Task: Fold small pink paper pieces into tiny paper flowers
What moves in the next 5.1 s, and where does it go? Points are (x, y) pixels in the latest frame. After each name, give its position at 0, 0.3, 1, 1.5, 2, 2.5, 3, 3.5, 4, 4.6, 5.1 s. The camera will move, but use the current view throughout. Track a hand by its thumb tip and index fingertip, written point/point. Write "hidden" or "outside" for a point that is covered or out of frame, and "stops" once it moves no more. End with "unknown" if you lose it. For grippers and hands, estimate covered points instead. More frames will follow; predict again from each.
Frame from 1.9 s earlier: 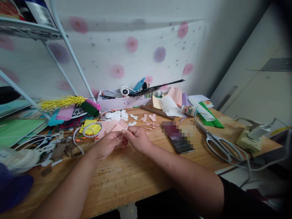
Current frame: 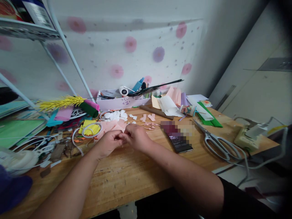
small folded pink paper strip: (144, 118) (144, 118) (144, 118) (144, 118) (144, 118) (144, 118) (143, 119) (142, 119) (141, 117) (122, 131) (124, 130)
left hand: (128, 140)/(123, 142) (127, 138)/(125, 138) (123, 131)/(121, 129) (123, 133)/(122, 135) (124, 135)/(122, 138) (124, 137)/(122, 141) (119, 131)/(120, 137) (106, 130)/(107, 132) (109, 128)/(110, 130) (123, 131)/(122, 134) (124, 132)/(124, 131)
right hand: (121, 136)/(126, 138) (121, 133)/(125, 134) (123, 131)/(124, 132) (124, 132)/(125, 133) (125, 131)/(127, 135) (124, 132)/(127, 136) (137, 118)/(137, 124) (145, 118)/(145, 119) (139, 118)/(142, 119) (124, 134)/(124, 134) (127, 131)/(122, 127)

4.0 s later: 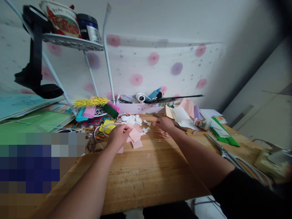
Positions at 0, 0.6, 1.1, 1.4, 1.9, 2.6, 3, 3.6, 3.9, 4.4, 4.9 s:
small folded pink paper strip: (157, 124) (144, 134) stops
left hand: (131, 130)/(130, 131) (145, 135)/(143, 137) (145, 135)/(144, 135) (146, 136)/(145, 132) (145, 136)/(144, 135) (144, 136)/(145, 135) (144, 135)/(144, 138) (142, 134)/(143, 135) stops
right hand: (155, 124)/(157, 126) (144, 137)/(144, 137) (148, 135)/(144, 131) (143, 137)/(140, 135) (146, 136)/(143, 135) (144, 136)/(140, 131) (145, 134)/(141, 131) (145, 133)/(147, 137) (144, 134)/(149, 141) (145, 134)/(144, 136) (144, 136)/(147, 140)

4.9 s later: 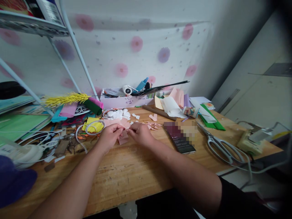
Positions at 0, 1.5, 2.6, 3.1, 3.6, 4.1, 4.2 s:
small white paper piece: hidden hidden (132, 124) (132, 126) (128, 129) stops
left hand: (124, 130)/(125, 130) (123, 130)/(124, 133) (122, 135)/(123, 133) (125, 134)/(125, 133) (129, 130)/(130, 133) stops
right hand: (128, 131)/(131, 135) (130, 127)/(132, 132) (137, 124)/(136, 125) (136, 125)/(136, 126) (130, 131)/(129, 131) stops

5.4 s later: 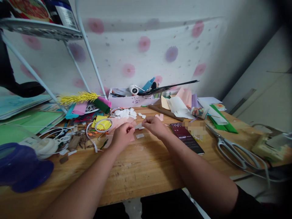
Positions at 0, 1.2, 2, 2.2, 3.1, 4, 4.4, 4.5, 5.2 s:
small white paper piece: (140, 126) (133, 129) (131, 127) hidden hidden (135, 127) (141, 127) stops
left hand: (135, 130)/(136, 130) (135, 127)/(137, 128) (133, 126)/(134, 129) (135, 126)/(135, 129) (136, 128)/(138, 129) (123, 124)/(124, 126) (124, 127)/(124, 128) (124, 129)/(125, 128) (128, 134)/(130, 132)
right hand: (143, 125)/(143, 128) (134, 129)/(136, 129) (134, 127)/(131, 126) (135, 126)/(132, 125) (137, 125)/(136, 127) (139, 122)/(138, 127) (142, 119)/(146, 128) (141, 120)/(145, 128) (141, 120)/(142, 127)

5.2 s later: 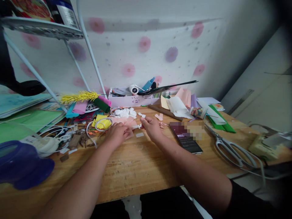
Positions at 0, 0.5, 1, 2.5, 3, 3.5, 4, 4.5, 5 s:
left hand: (128, 133)/(130, 131) (128, 128)/(125, 130) (126, 125)/(126, 128) (129, 127)/(134, 128) (130, 126)/(135, 127) (128, 123)/(130, 122) (134, 126)/(133, 126) stops
right hand: (141, 119)/(142, 126) (139, 123)/(135, 122) (139, 124)/(138, 122) (137, 123)/(139, 124) (137, 124)/(138, 124) (136, 124)/(138, 124) (135, 125)/(137, 125) stops

